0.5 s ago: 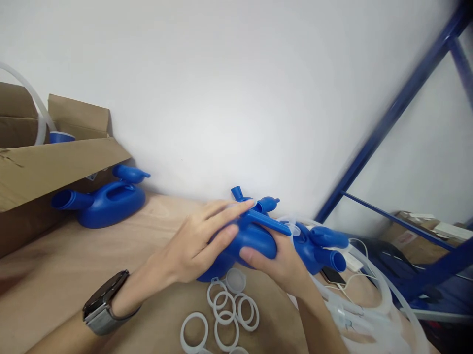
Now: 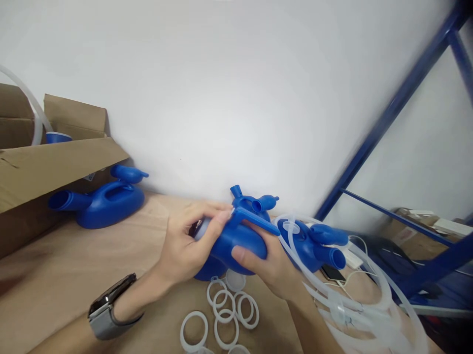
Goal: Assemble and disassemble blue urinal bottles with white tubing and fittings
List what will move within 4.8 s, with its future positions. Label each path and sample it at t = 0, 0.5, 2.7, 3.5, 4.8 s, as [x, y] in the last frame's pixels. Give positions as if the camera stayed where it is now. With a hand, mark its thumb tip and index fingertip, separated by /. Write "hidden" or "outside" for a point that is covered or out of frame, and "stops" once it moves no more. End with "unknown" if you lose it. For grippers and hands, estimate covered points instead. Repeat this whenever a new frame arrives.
blue receiver cup with handle and clear lid: [238, 241] [239, 242] [157, 249] [169, 249] [169, 249]
blue urinal bottle: [211, 267] [211, 267] [211, 267] [211, 267] [215, 250]
white corrugated tube with cap fitting: [307, 275] [307, 275] [307, 275] [307, 275] [238, 311]
left hand: [226, 215]/[235, 219] [230, 211]/[233, 221] [180, 233]/[177, 227] [192, 225]/[191, 210] [207, 184]/[210, 206]

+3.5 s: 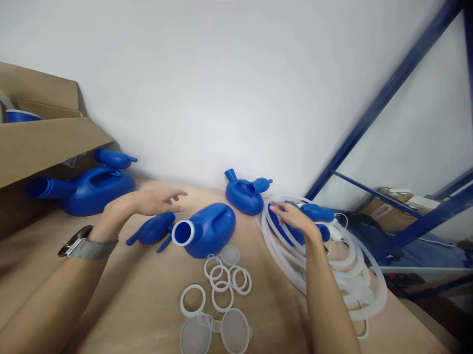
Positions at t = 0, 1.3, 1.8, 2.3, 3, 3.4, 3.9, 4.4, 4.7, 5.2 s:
white corrugated tube with cap fitting: [285, 254] [220, 264] [176, 295] [183, 295] [203, 289] [213, 280] [221, 275] [219, 272] [218, 280] [206, 320]
left hand: [186, 208]/[185, 194] [198, 164]/[203, 187] [164, 230]/[149, 240] [170, 237]/[155, 239] [180, 243]/[193, 226] [174, 236]/[198, 233] [177, 234]/[199, 229] [182, 246]/[201, 226] [191, 256]/[202, 227] [196, 234]/[188, 218]
right hand: [271, 206]/[271, 202] [215, 216]/[213, 204] [215, 216]/[213, 204] [215, 216]/[213, 204] [217, 215]/[213, 205] [219, 216]/[213, 207] [227, 220]/[219, 208] [220, 219]/[218, 208] [222, 220]/[219, 210] [225, 218]/[221, 209]

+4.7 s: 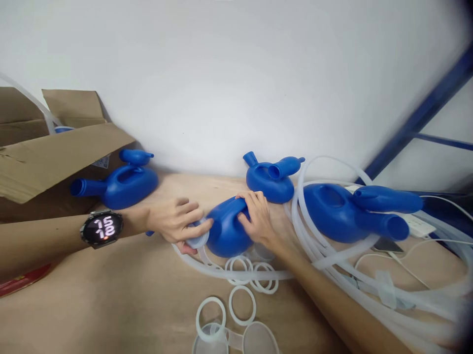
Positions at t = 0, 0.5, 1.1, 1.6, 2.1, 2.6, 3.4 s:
blue urinal bottle: [229, 227] [229, 227] [236, 220] stops
white corrugated tube with cap fitting: [240, 275] [227, 317] [238, 319] [233, 328] [231, 323] [229, 324] [232, 331]
left hand: [199, 252]/[211, 221] [207, 228]/[199, 211] [207, 203]/[205, 200] [199, 208]/[209, 200] [226, 202]/[224, 203] [223, 199]/[219, 207] [220, 204]/[218, 208]
right hand: [239, 212]/[235, 200] [242, 209]/[237, 199] [248, 202]/[246, 191] stops

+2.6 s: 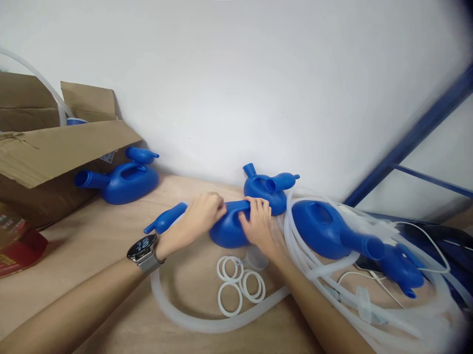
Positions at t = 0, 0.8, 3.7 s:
blue receiver cup with handle and clear lid: [168, 219] [168, 219] [138, 251]
blue urinal bottle: [231, 225] [230, 226] [240, 213]
white corrugated tube with cap fitting: [218, 325] [220, 333] [252, 227]
left hand: [222, 205]/[218, 212] [219, 209]/[216, 213] [130, 232]/[165, 219]
right hand: [241, 209]/[243, 199] [242, 210]/[241, 200] [353, 234]/[337, 223]

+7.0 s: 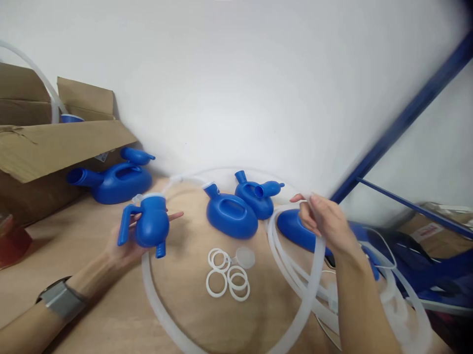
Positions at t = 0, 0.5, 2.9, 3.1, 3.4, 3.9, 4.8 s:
blue receiver cup with handle and clear lid: [151, 224] [161, 226] hidden [178, 238] [185, 226] [176, 227] [179, 227]
white corrugated tube with cap fitting: [299, 323] [286, 307] [284, 238] [284, 238] [288, 234] [287, 231] [298, 231]
left hand: [141, 206]/[165, 204] [156, 216]/[173, 210] unknown
right hand: [308, 193]/[291, 202] [264, 205]/[259, 198] [210, 212]/[213, 225] [211, 212]/[217, 227] [212, 213]/[217, 225] [219, 210]/[210, 213] [210, 224]/[212, 220]

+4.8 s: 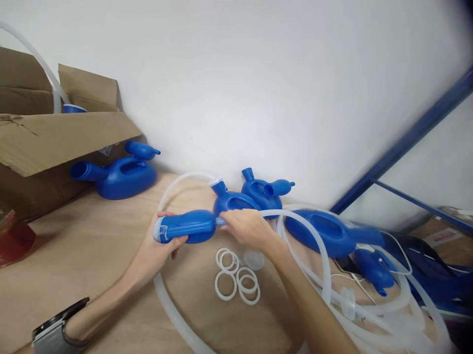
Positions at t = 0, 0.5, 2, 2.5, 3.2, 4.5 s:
blue receiver cup with handle and clear lid: [188, 227] [187, 238] [179, 222] [182, 225] [186, 225] [240, 193]
white corrugated tube with cap fitting: [316, 236] [317, 238] [301, 227] [304, 226] [308, 225] [211, 263]
left hand: [188, 230]/[173, 218] [180, 251]/[164, 224] [174, 236]/[158, 212] [177, 240]/[161, 217] [176, 240]/[164, 216] [218, 199]/[236, 194]
right hand: [219, 225]/[221, 220] [222, 227]/[223, 222] [223, 206]/[218, 218] [213, 211]/[213, 228] [213, 209]/[211, 229] [246, 206]/[245, 199]

